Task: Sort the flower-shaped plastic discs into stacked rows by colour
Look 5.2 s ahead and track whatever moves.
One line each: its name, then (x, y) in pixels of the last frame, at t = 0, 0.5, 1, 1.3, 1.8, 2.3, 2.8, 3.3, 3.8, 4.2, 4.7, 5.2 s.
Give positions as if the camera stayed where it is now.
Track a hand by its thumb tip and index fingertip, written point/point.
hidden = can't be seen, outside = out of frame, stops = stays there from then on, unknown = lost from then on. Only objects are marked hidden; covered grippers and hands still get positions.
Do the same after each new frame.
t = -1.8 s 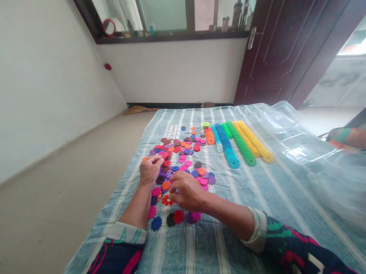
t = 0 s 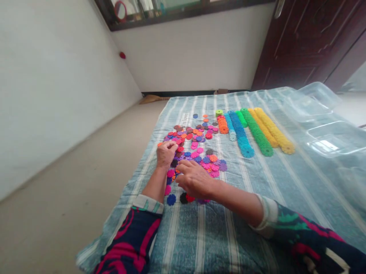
orange flower disc: hidden hidden hidden hidden hidden (194, 157) (224, 128) stops
right hand: (178, 185)/(181, 186) (171, 176)/(173, 176) (171, 178)/(174, 176) (171, 173)/(173, 174) (173, 175)/(176, 176) (201, 153)/(201, 159) (228, 126)/(228, 130) (228, 127)/(229, 132) (224, 131)/(225, 132) (224, 134)/(224, 133) (222, 134)/(223, 135) (204, 167)/(205, 169)

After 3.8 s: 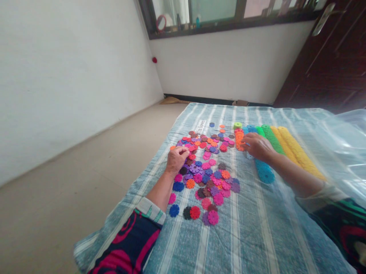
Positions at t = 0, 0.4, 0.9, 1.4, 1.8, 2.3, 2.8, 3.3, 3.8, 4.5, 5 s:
orange flower disc: hidden hidden hidden hidden (217, 182) (217, 182) (218, 183) (220, 171) (243, 145) (241, 145) (240, 145)
right hand: (242, 144)/(242, 146) (240, 147)/(241, 147) (239, 148)/(239, 149) (215, 180)/(216, 183) (220, 180)/(219, 182) (220, 174)/(219, 176) (216, 187)/(215, 181) (222, 174)/(220, 178) (245, 142)/(242, 143) (240, 147)/(239, 143) (239, 147)/(238, 146)

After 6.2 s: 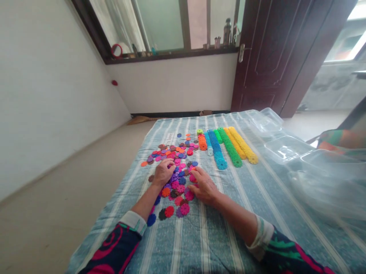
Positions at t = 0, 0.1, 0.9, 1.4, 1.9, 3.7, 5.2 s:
pile of mixed-colour flower discs: (178, 187) (178, 188) (181, 186) (184, 175) (174, 169) (180, 167) (177, 171)
left hand: (174, 165)/(175, 167) (176, 166)/(178, 168) (180, 221)/(180, 190) (184, 182)/(183, 173) (206, 201)/(205, 183) (181, 171)/(182, 172) (159, 165)/(164, 163)
right hand: (190, 187)/(187, 176) (190, 186)/(188, 174) (190, 198)/(190, 175) (191, 196)/(189, 176) (197, 174)/(198, 166) (206, 221)/(196, 184) (195, 173)/(193, 171)

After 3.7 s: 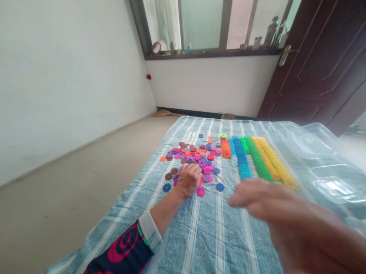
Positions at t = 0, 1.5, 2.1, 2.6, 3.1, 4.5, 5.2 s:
left hand: (200, 173)/(200, 175) (178, 162)/(183, 161) (188, 170)/(187, 169) (185, 172)/(186, 170) (185, 172)/(185, 171) (186, 170)/(184, 166) (187, 171)/(186, 167)
right hand: outside/(252, 218) (216, 180)/(213, 177) (215, 182)/(212, 179) (214, 182)/(211, 180) stops

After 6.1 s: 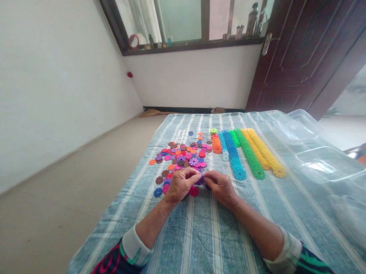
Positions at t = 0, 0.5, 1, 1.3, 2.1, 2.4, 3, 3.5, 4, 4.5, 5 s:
purple flower disc: (201, 179) (201, 178) (207, 169) (219, 149) stops
purple flower disc: hidden hidden hidden hidden hidden hidden (185, 168) (192, 163) (200, 156) (194, 162) (193, 163)
purple flower disc: hidden hidden hidden hidden hidden hidden hidden (179, 161) (179, 161) (188, 161) (191, 163)
left hand: (201, 175)/(201, 177) (201, 177)/(203, 178) (195, 171)/(197, 171) (182, 165)/(185, 166) (174, 162)/(176, 164) (173, 163)/(176, 164) (182, 168)/(183, 166) (181, 162)/(181, 164) (180, 163)/(181, 158) (186, 161)/(186, 159) (191, 162)/(187, 160)
right hand: (205, 179)/(201, 180) (204, 179)/(200, 180) (211, 167)/(209, 168) (221, 147)/(219, 148) (220, 147)/(220, 149) (213, 151)/(215, 155) (190, 171)/(192, 172) (196, 159)/(198, 165) (205, 152)/(205, 158) (199, 157)/(198, 161) (194, 160)/(193, 163)

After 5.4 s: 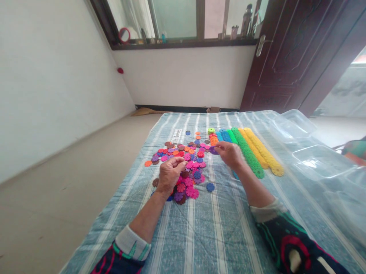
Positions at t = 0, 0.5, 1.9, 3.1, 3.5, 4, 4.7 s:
purple flower disc: hidden hidden hidden (187, 167) (193, 163) (217, 151) (217, 154)
left hand: (189, 162)/(186, 161) (182, 162)/(183, 161) (186, 172)/(186, 168) (188, 169)/(183, 171) (187, 168)/(184, 170) (180, 167)/(179, 171) (169, 165)/(170, 166)
right hand: (214, 148)/(213, 149) (218, 151)/(217, 151) (193, 170)/(195, 173) (191, 167)/(189, 166) (197, 159)/(195, 163) (221, 149)/(220, 153) (190, 174)/(192, 174)

